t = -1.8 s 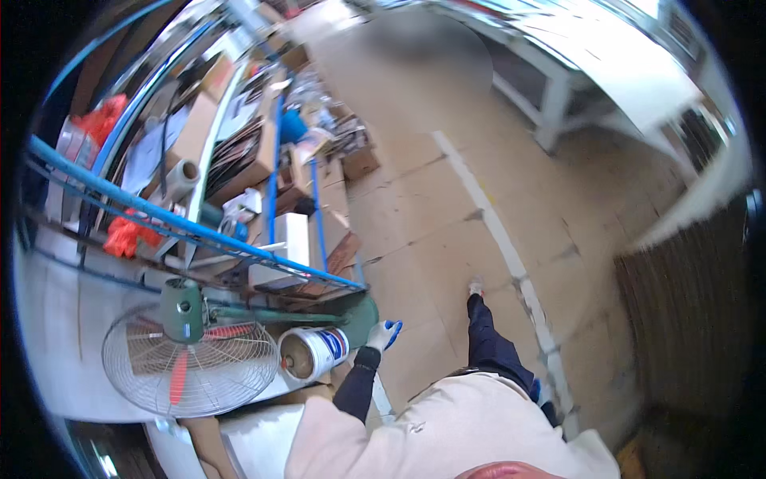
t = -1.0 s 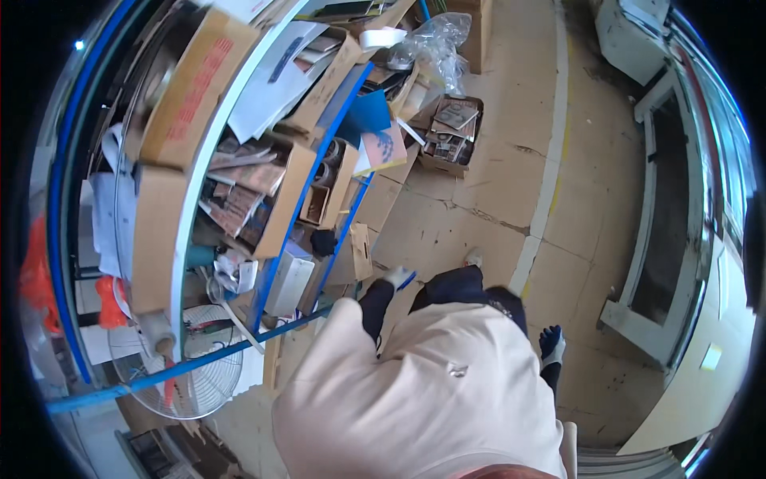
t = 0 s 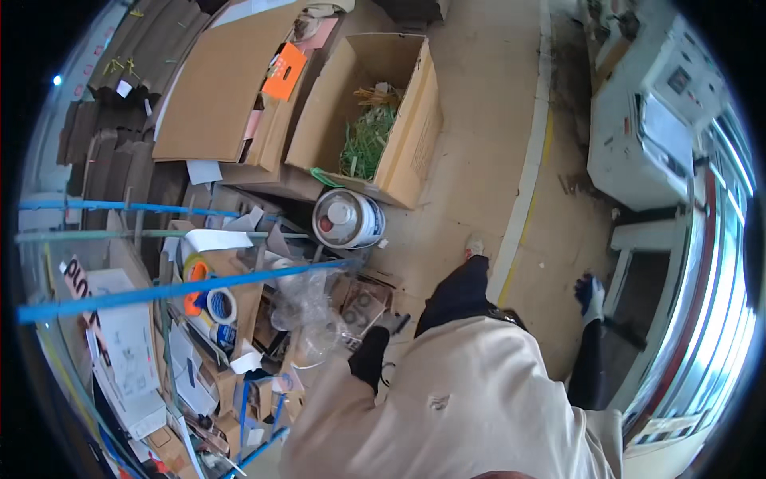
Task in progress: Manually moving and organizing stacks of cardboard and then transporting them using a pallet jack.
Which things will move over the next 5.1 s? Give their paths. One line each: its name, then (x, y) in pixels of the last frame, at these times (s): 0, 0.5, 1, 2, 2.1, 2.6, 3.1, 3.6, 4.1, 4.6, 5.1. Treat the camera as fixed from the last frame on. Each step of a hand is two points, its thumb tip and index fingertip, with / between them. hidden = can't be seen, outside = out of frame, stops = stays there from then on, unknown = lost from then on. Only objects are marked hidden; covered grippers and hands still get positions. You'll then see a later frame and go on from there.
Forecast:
left hand: (409, 312)/(403, 316) (455, 117)/(449, 126) (452, 60)/(451, 69) outside outside outside outside outside outside outside outside
right hand: (590, 276)/(583, 277) (576, 208)/(574, 209) (554, 25)/(552, 28) outside outside outside outside outside outside outside outside

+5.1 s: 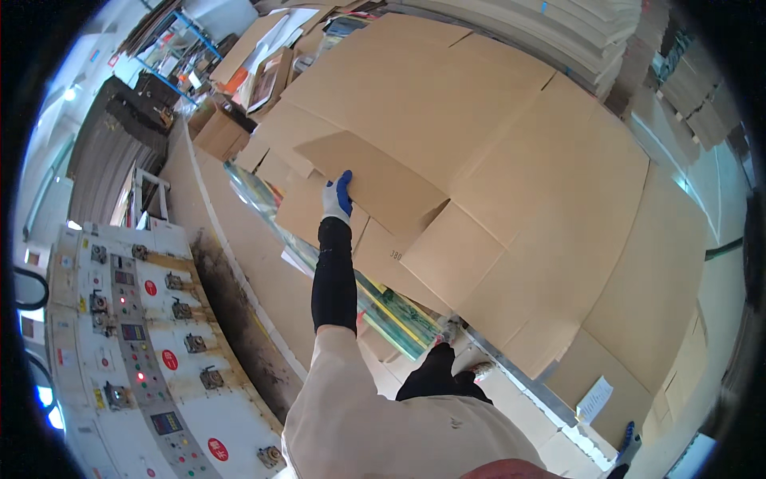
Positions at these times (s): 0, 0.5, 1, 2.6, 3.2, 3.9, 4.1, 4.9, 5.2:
large flattened cardboard sheet with white label: (527, 204) (498, 180) (488, 184) (491, 168) (506, 197) (455, 166) (441, 157) (407, 129) (368, 109)
left hand: (348, 171)/(347, 169) (312, 146)/(310, 143) (322, 202)/(331, 197) (313, 144)/(321, 143) (242, 202)/(252, 203) (315, 141)/(318, 143) (305, 142)/(305, 139) (260, 84)/(259, 82) (206, 78)/(203, 78)
right hand: (632, 426)/(627, 429) (604, 420)/(601, 422) (649, 424)/(644, 429) (618, 423)/(616, 424) (637, 429)/(635, 415) (629, 453)/(634, 447) (626, 426)/(632, 422) (630, 436)/(641, 430) (614, 451)/(629, 446)

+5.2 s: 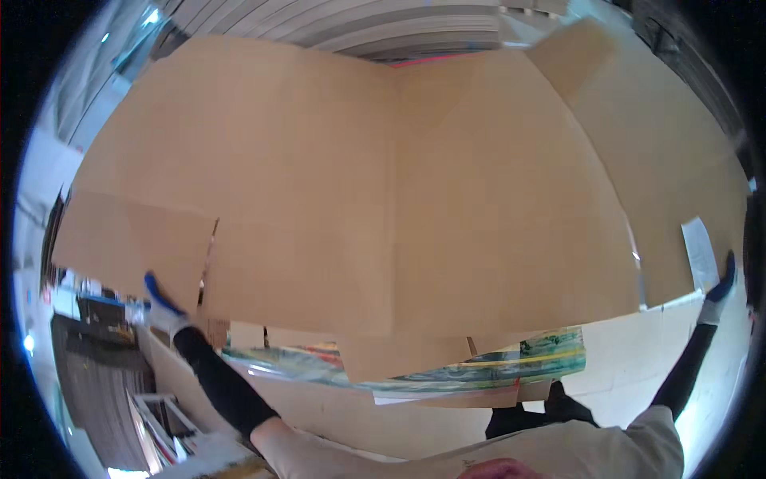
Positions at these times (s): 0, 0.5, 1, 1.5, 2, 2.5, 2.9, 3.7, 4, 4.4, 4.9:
large flattened cardboard sheet with white label: (401, 192) (441, 180) (426, 135) stops
left hand: (148, 276)/(143, 278) (299, 292)/(274, 291) (599, 270)/(596, 245) (644, 359)/(638, 348) (651, 339)/(641, 344) (713, 296)/(705, 295) (716, 301)/(709, 307) (727, 214)/(723, 218) (724, 202)/(725, 209) (711, 160)/(707, 165) (696, 117)/(695, 123)
right hand: (727, 268)/(731, 254) (605, 280)/(603, 281) (577, 322)/(564, 325) (680, 430)/(678, 426) (669, 428)/(666, 424) (695, 389)/(692, 390) (729, 345)/(725, 346) (737, 260)/(734, 262) (739, 216)/(737, 219) (730, 169)/(727, 169) (716, 136)/(717, 137)

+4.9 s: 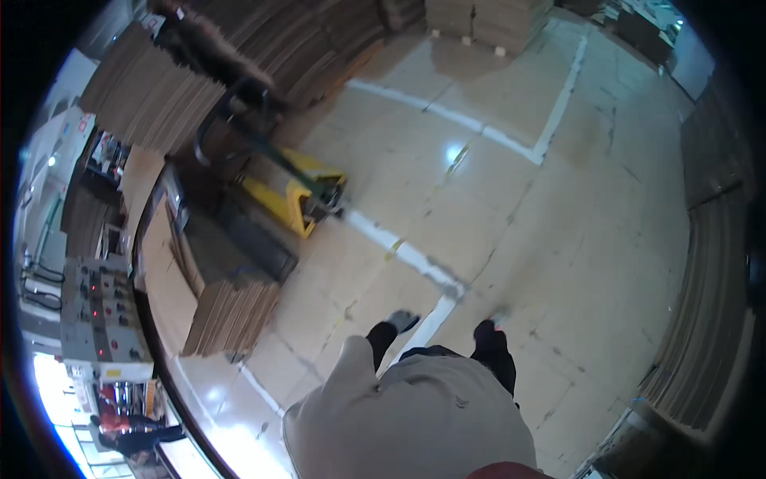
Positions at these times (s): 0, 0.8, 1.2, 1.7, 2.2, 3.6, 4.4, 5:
left hand: (419, 316)/(409, 320) (540, 176)/(532, 185) (579, 111)/(575, 116) (584, 93)/(582, 96) (591, 52)/(590, 55) outside outside outside
right hand: (523, 398)/(517, 400) (630, 238)/(629, 240) (642, 200)/(638, 202) (650, 129)/(648, 131) (647, 106)/(644, 108) (611, 35)/(610, 36) (573, 5)/(574, 7) outside

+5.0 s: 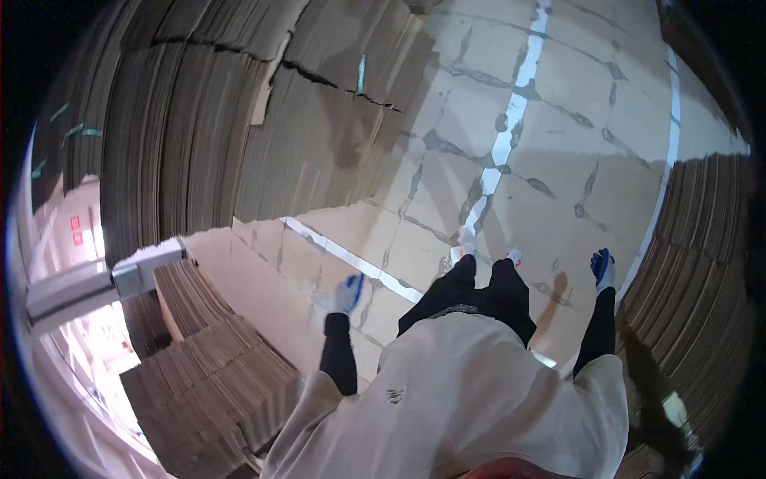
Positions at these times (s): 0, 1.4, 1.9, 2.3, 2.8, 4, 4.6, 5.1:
left hand: (354, 282)/(353, 284) (449, 394)/(458, 390) (456, 391)/(468, 391) (393, 379)/(404, 379) (311, 364)/(318, 364) (231, 325)/(235, 326) (206, 287)/(208, 289) (176, 246)/(178, 248)
right hand: (601, 244)/(594, 246) (410, 296)/(415, 296) (438, 238)/(445, 241) (382, 262)/(388, 266) (358, 280)/(360, 284) (241, 266)/(243, 269) (201, 231)/(203, 233) (197, 231)/(198, 233)

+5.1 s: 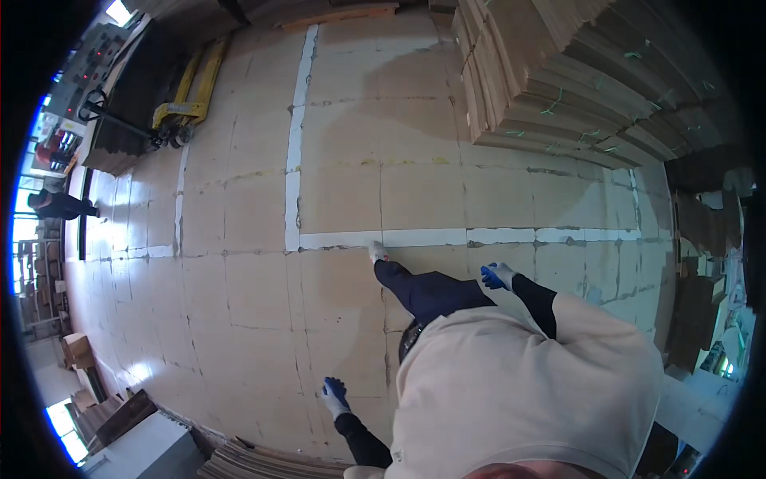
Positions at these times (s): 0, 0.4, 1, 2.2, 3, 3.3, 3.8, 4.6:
left hand: (325, 377)/(332, 377) (296, 321)/(300, 329) (272, 236)/(274, 248) (524, 231)/(515, 227) (630, 242)/(626, 240) (641, 250)/(637, 248) (652, 252)/(648, 251) (676, 267)/(674, 266)
right hand: (483, 264)/(483, 269) (434, 219)/(431, 224) (401, 368)/(402, 369) (508, 365)/(506, 363) (615, 345)/(612, 342) (631, 348)/(628, 346) (654, 377)/(650, 378) (644, 385)/(643, 384)

